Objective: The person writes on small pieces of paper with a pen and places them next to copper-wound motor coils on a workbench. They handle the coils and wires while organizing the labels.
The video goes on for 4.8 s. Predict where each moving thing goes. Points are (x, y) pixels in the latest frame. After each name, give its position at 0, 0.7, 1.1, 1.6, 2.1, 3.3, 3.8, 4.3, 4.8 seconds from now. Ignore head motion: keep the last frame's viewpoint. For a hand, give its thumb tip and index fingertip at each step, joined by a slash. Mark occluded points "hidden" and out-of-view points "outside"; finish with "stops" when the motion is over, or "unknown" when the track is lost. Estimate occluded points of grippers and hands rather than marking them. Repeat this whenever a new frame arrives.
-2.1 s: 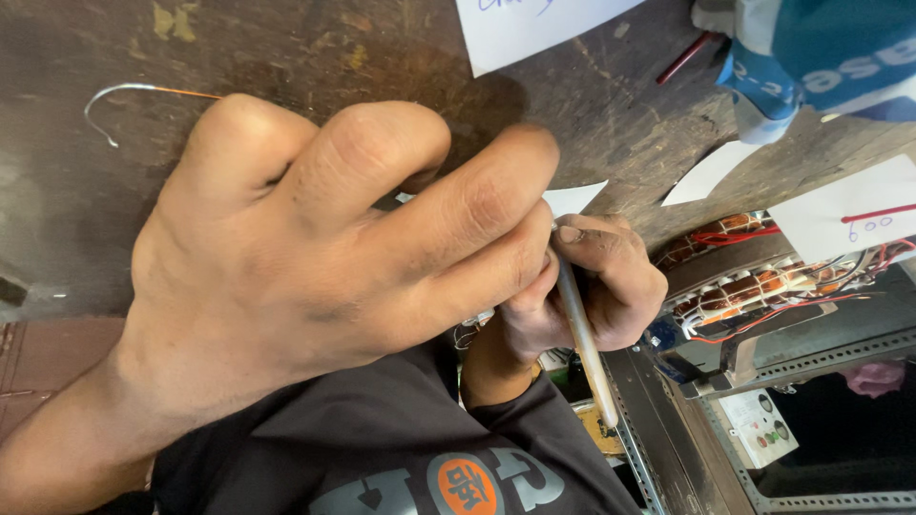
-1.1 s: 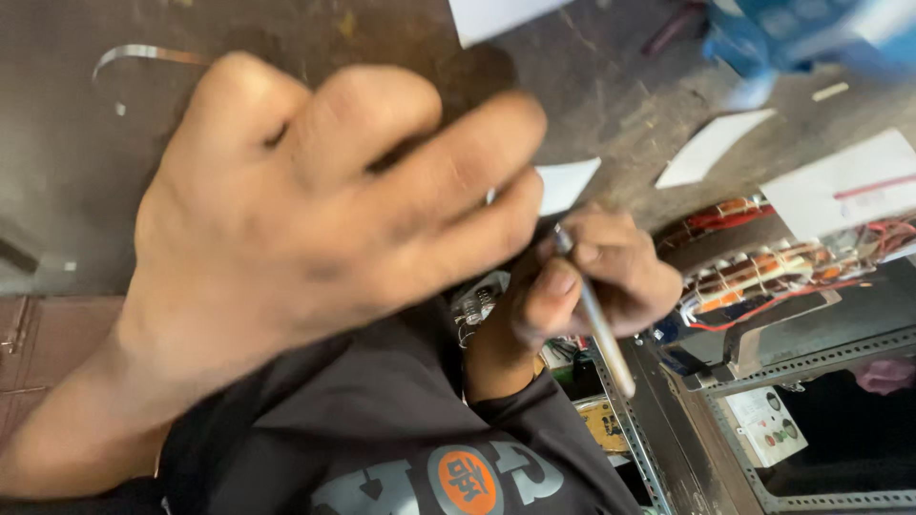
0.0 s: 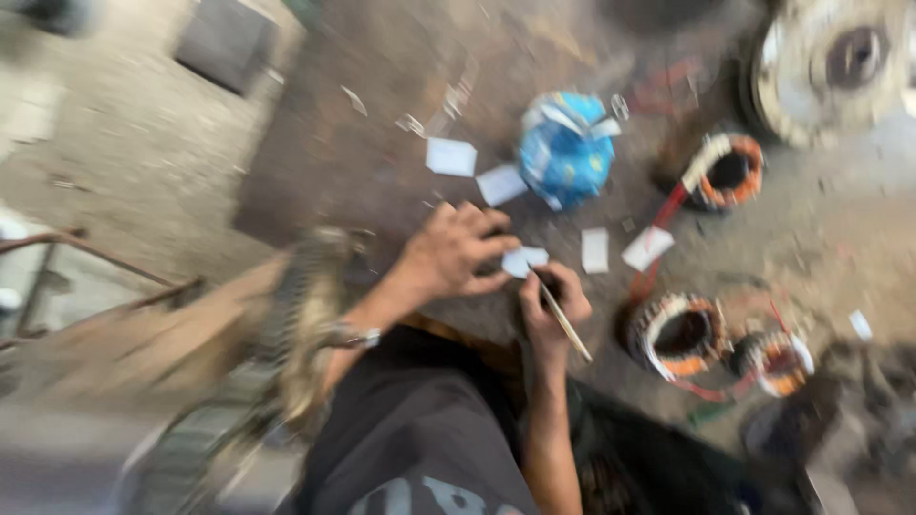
translucent ballpoint pen: (561, 315) (578, 258) (575, 268) (577, 263) (580, 263) (581, 254) (580, 250) (583, 255) (585, 255)
small white paper label: (524, 260) (563, 198) (560, 202) (560, 198) stops
left hand: (506, 276)/(515, 242) (540, 203)/(550, 187) (544, 209)/(545, 195) (545, 206)/(549, 193) (547, 203)/(545, 194) (543, 200)/(540, 196) (533, 201)/(540, 196) stops
right hand: (530, 271)/(544, 263) (556, 236)/(573, 233) (550, 244)/(564, 244) (551, 240)/(571, 239) (554, 241)/(572, 236) (554, 235)/(577, 235) (549, 230)/(569, 232) (559, 236)/(577, 234) (561, 235)/(578, 238)

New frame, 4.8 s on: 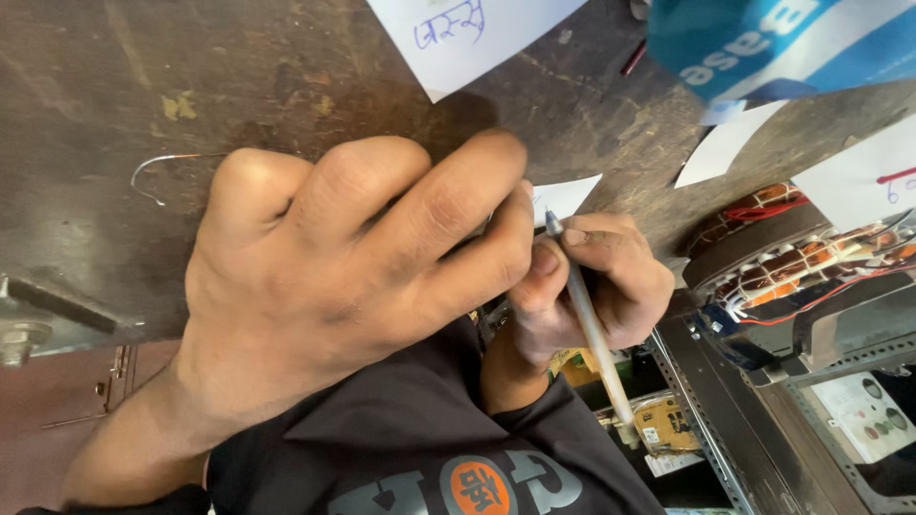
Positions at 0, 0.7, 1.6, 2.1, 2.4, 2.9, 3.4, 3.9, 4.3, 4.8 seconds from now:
translucent ballpoint pen: (588, 316) (585, 308) (588, 312) (577, 323) (570, 314) (582, 310) (594, 297) (601, 290) (606, 293) (599, 285)
small white paper label: (555, 197) (559, 186) (554, 198) (529, 270) (539, 244) (557, 198) (574, 183) (585, 174) (589, 172) (588, 166)
left hand: (460, 211)/(479, 187) (462, 199)/(500, 177) (432, 232)/(470, 198) (437, 274)/(476, 264) (450, 253)/(481, 242) (488, 209)/(515, 176) (494, 194)/(533, 167) (503, 202)/(527, 155) (495, 189)/(526, 159) (483, 201)/(522, 153)
right hand: (545, 240)/(586, 243) (543, 226)/(597, 225) (540, 228)/(592, 228) (533, 238)/(582, 242) (534, 235)/(585, 233) (541, 235)/(583, 230) (552, 214)/(590, 213) (558, 206)/(607, 204) (572, 208)/(617, 209) (554, 197)/(607, 197)

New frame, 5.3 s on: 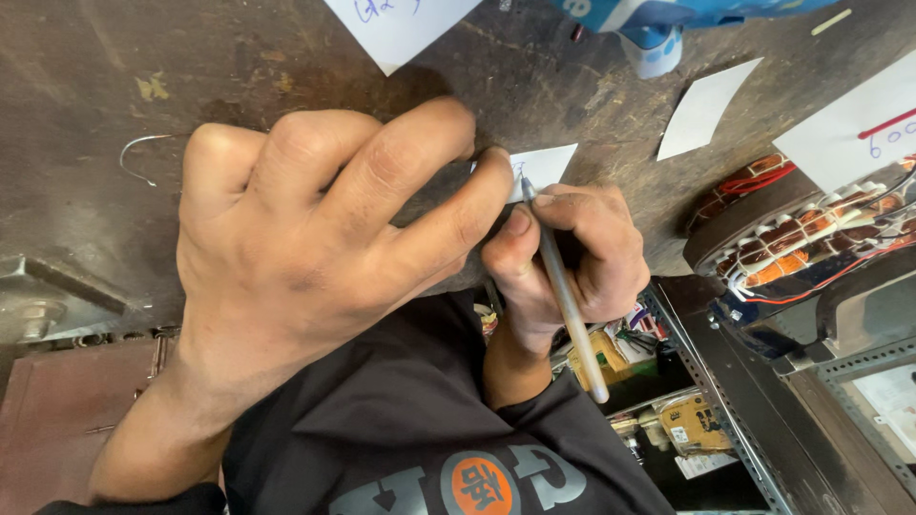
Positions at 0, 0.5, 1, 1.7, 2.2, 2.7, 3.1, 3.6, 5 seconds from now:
translucent ballpoint pen: (563, 289) (581, 287) (575, 278) (577, 272) (580, 262) (580, 254) (581, 258) (574, 260) (580, 248)
small white paper label: (531, 170) (532, 161) (533, 163) (532, 156) (530, 141) (531, 133) (529, 135) (529, 137) (529, 127)
left hand: (442, 194)/(474, 159) (433, 173)/(476, 146) (434, 189)/(473, 147) (430, 188)/(473, 140) (426, 175)/(464, 126) (429, 170)/(471, 123) (457, 169)/(468, 128) (456, 150)/(481, 118) (433, 140)/(477, 116)
right hand: (521, 204)/(561, 204) (544, 208)/(590, 205) (531, 199)/(575, 197) (534, 194)/(574, 194) (535, 179)/(578, 178) (534, 178)/(572, 173) (535, 180)/(577, 174) (528, 180)/(561, 178) (536, 177)/(583, 172)

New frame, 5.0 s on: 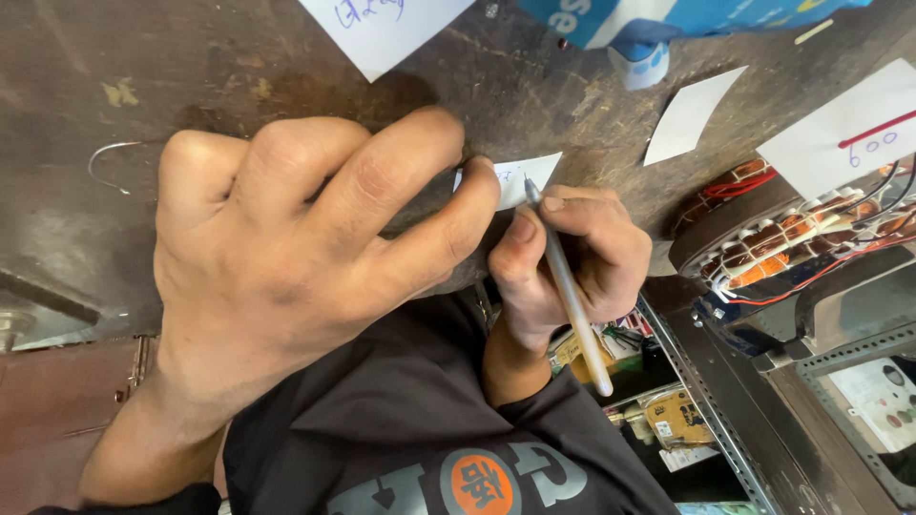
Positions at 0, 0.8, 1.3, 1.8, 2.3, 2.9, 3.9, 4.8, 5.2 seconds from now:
translucent ballpoint pen: (567, 286) (564, 284) (564, 284) (562, 281) (562, 278) (560, 278) (559, 275) (556, 269) (576, 293)
small white paper label: (517, 179) (520, 172) (518, 172) (516, 169) (514, 163) (513, 165) (506, 158) (504, 151) (523, 175)
left hand: (422, 187)/(465, 168) (430, 200)/(466, 153) (433, 211)/(458, 171) (430, 205)/(457, 162) (421, 185)/(459, 155) (415, 186)/(462, 153) (431, 172)/(462, 138) (403, 179)/(452, 137) (402, 210)/(448, 178)
right hand: (527, 214)/(573, 211) (519, 209)/(557, 208) (523, 213)/(564, 212) (519, 209)/(558, 207) (521, 205)/(559, 206) (514, 202)/(549, 202) (516, 199)/(551, 199) (516, 193)/(548, 189) (534, 216)/(576, 212)

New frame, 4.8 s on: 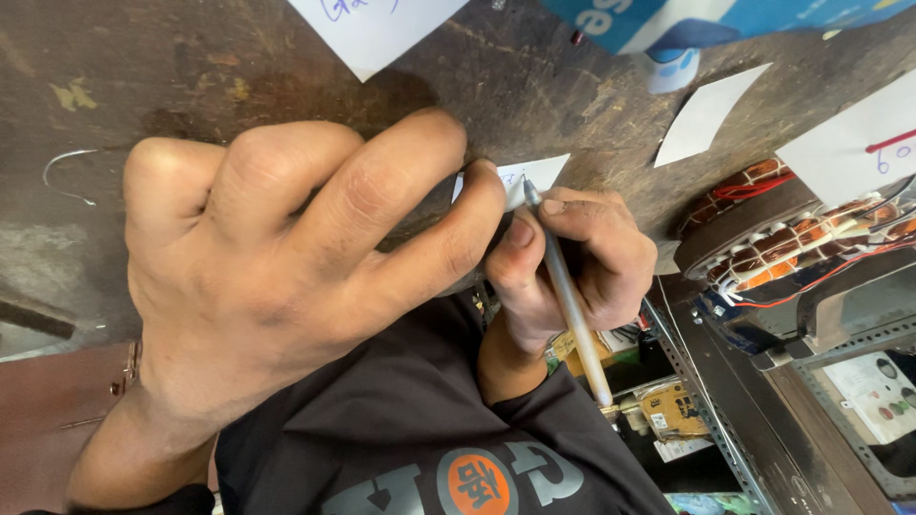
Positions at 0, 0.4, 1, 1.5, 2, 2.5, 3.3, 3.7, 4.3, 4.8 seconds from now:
translucent ballpoint pen: (567, 292) (587, 319) outside outside outside (523, 495) outside outside outside outside
small white paper label: (521, 179) (538, 200) (409, 374) (393, 398) (392, 376) (412, 391) (365, 445) (484, 513) (554, 413) (542, 379)
left hand: (412, 205)/(465, 162) (410, 237)/(461, 208) (335, 377)/(348, 430) (328, 407)/(329, 467) (329, 384)/(329, 443) (340, 398)/(344, 474) (267, 449)/outside outside (539, 422)/(561, 416) (522, 388)/(534, 385)
right hand: (528, 211)/(562, 208) (547, 238)/(591, 235) outside outside outside (564, 481)/(614, 511) outside outside outside outside

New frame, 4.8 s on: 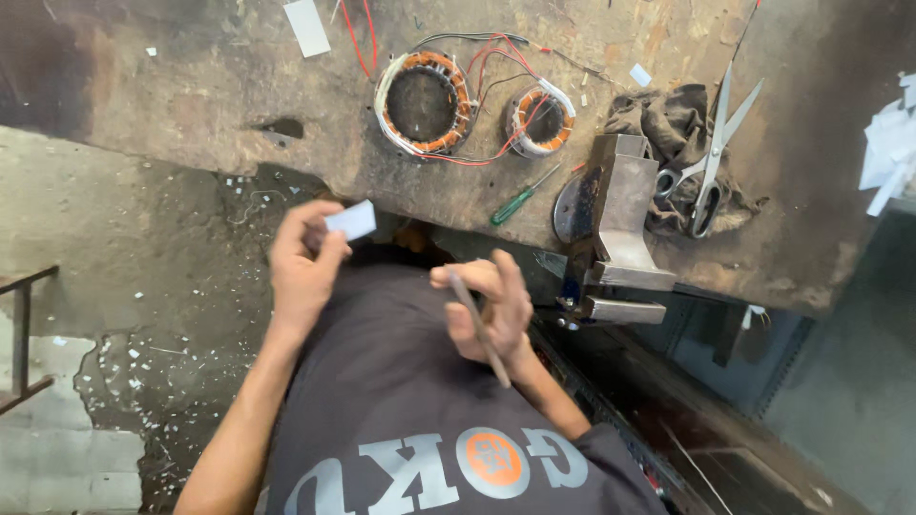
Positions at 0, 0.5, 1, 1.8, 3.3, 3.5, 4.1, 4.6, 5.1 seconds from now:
translucent ballpoint pen: (479, 329) (460, 306) (515, 450) (606, 342) (516, 200) (516, 188) (502, 181) stops
small white paper label: (351, 220) (278, 101) (455, 289) (503, 259) (448, 189) stops
large copper-wound stator coil with lead wires: (424, 103) (424, 103) (424, 103) (424, 103) (424, 103) (424, 103) (424, 103) outside (336, 3)
left hand: (341, 231)/(336, 209) (227, 78)/(210, 46) (449, 266)/(469, 259) (612, 319)/(626, 291) (411, 129)/(427, 98) (413, 124)/(429, 108) (393, 90)/(410, 63) outside outside
right hand: (456, 304)/(499, 252) (420, 241)/(424, 220) (537, 407)/(556, 381) (686, 356)/(708, 342) (517, 159)/(529, 116) (521, 159)/(534, 115) (377, 123)/(390, 90) (399, 72)/(404, 69) (383, 61)/(381, 56)

